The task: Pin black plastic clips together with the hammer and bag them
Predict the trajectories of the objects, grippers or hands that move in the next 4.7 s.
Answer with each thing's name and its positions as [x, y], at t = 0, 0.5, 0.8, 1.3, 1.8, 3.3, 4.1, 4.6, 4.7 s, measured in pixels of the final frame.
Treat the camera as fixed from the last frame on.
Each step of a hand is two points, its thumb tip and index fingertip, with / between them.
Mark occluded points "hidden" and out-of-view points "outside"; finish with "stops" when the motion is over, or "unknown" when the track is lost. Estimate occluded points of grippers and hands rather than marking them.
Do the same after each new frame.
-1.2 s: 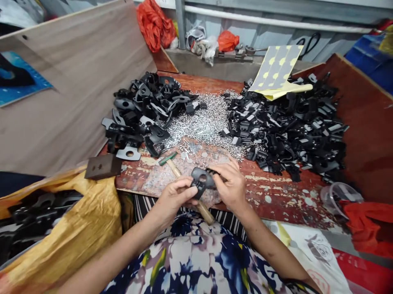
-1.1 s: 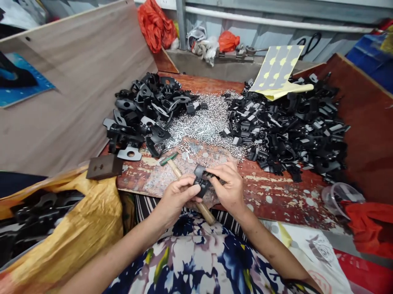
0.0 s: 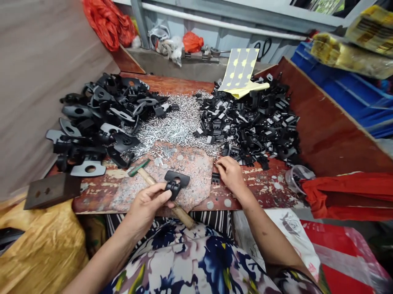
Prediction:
black plastic clip plate: [176, 182] [175, 180] [167, 178] [155, 181] [145, 186] [137, 189] [132, 190] [99, 230] [105, 228]
left hand: [172, 192]/[170, 192] [179, 185]/[172, 196] [169, 184]/[163, 196] [153, 190]/[146, 201] [135, 192]/[132, 203] [124, 187]/[135, 187] [127, 190]/[134, 194] [94, 231]/[102, 220] [93, 222]/[104, 218]
right hand: [219, 164]/[216, 165] [185, 192]/[169, 185] [182, 190]/[163, 185] [176, 155]/[172, 158] [168, 155]/[171, 160] [138, 183]/[132, 187] [138, 195]/[134, 202] [148, 205]/[158, 196] [159, 198]/[167, 192]

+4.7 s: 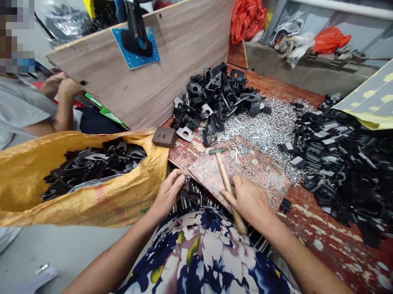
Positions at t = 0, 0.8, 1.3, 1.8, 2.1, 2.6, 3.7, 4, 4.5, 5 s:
small wooden-handled hammer: [227, 186] [228, 181] [228, 178] [241, 181] stops
black plastic clip plate: [189, 185] [193, 176] [189, 174] [342, 142] hidden hidden hidden hidden hidden hidden
black plastic clip plate: hidden hidden hidden [207, 135] [214, 135] [217, 170] [264, 188] [256, 190] [236, 182] [246, 177]
left hand: [187, 175]/[189, 176] [189, 168]/[195, 176] [186, 166]/[193, 167] [208, 170]/[210, 166] [210, 173]/[210, 171] [212, 184]/[209, 177] [262, 195]/[256, 195] [252, 197]/[247, 198] [231, 188]/[226, 193] [245, 187]/[229, 195]
right hand: [227, 187]/[235, 188] [237, 195]/[232, 177] [231, 185]/[227, 176] [302, 161]/[302, 150] [222, 141]/[216, 141] [232, 187]/[227, 180] [264, 190]/[254, 182] [254, 199]/[245, 187] [258, 172]/[257, 174] [248, 199]/[238, 182]

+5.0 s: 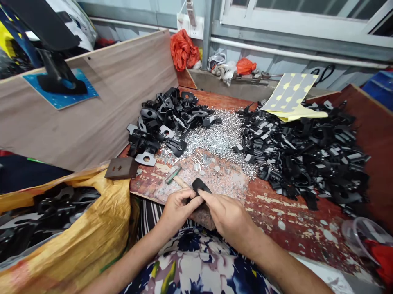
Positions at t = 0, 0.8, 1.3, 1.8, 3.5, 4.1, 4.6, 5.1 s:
small wooden-handled hammer: [188, 188] [188, 188] [188, 188] [188, 188] [189, 201] [202, 186] stops
black plastic clip plate: [201, 188] [184, 192] [176, 186] [180, 186] [156, 203] [201, 180] hidden hidden
black plastic clip plate: [176, 146] [176, 146] [176, 146] [176, 146] [176, 146] [176, 146] [175, 146] [184, 159]
left hand: [204, 197]/[193, 211] [181, 198]/[175, 208] [167, 182]/[173, 188] [175, 187]/[177, 190] [152, 194]/[158, 204] [167, 203]/[169, 190] unknown
right hand: [208, 208]/[195, 195] [190, 151]/[192, 145] [189, 185]/[187, 188] [182, 199]/[173, 202] [195, 207]/[187, 194] [214, 185]/[213, 188] [181, 150]/[177, 144] [189, 164]/[188, 162]

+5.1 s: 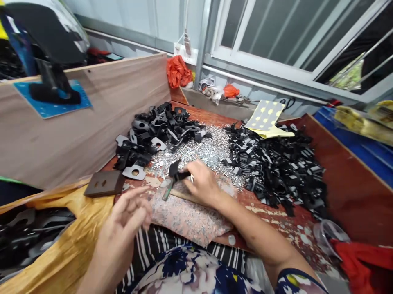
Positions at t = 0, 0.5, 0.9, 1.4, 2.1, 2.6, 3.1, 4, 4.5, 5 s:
black plastic clip plate: [177, 172] [183, 204] [181, 206] [205, 200] [184, 203] [176, 202] [192, 198] [185, 205] stops
left hand: [153, 206]/[150, 190] [178, 201]/[179, 202] [178, 211]/[177, 217] [205, 207]/[203, 211] [185, 206]/[185, 213] [176, 211]/[175, 215] [194, 208]/[186, 222] [180, 214]/[177, 224] [175, 202]/[184, 207] [176, 204]/[181, 208]
right hand: [183, 177]/[182, 176] [226, 164]/[216, 162] [235, 166]/[228, 165] [212, 198]/[204, 196] [196, 196]/[186, 195] [206, 170]/[205, 173] [199, 217]/[185, 204] [205, 169]/[197, 167] [201, 206]/[197, 208] [186, 213]/[182, 217]

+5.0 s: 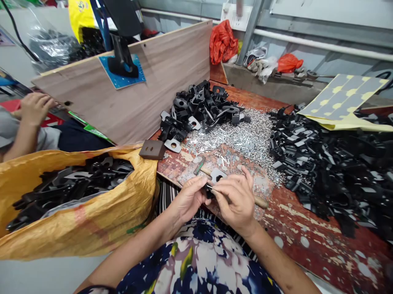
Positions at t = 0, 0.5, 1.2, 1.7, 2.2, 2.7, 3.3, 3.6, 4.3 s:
small wooden-handled hammer: [228, 184] [228, 184] [228, 184] [224, 187] [220, 187] [228, 189] [231, 190] stops
black plastic clip plate: [215, 180] [212, 181] [197, 195] [183, 185] [184, 185] [179, 194] [20, 195] [26, 186] [26, 186]
left hand: [208, 179]/[211, 184] [208, 179]/[207, 185] [202, 199]/[195, 187] [181, 178]/[184, 188] [178, 179]/[183, 188] [172, 177]/[182, 184] outside/[7, 174] [141, 162]/[145, 160] [185, 118]/[182, 115]
right hand: [217, 190]/[212, 192] [212, 191]/[209, 196] [209, 193]/[206, 196] [229, 191]/[226, 186] [228, 198]/[219, 181] [226, 192]/[221, 179] stops

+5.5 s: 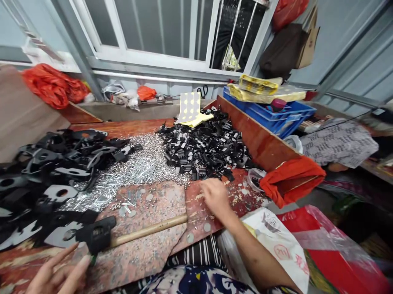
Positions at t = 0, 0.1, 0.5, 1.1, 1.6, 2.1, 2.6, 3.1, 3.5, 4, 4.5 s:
black plastic clip plate: [96, 236] [97, 237] [105, 229] [137, 234] [137, 239] [119, 242] [124, 237] [111, 244] [98, 252] [107, 242] [107, 244]
right hand: [205, 186]/[200, 186] [224, 177]/[224, 177] [234, 180]/[232, 176] [137, 231]/[126, 236] [136, 247]/[112, 252] [147, 193]/[147, 195] [124, 262]/[133, 257] [118, 191]/[115, 191] [118, 192]/[120, 190] [103, 234]/[96, 242] [89, 249]/[88, 257]

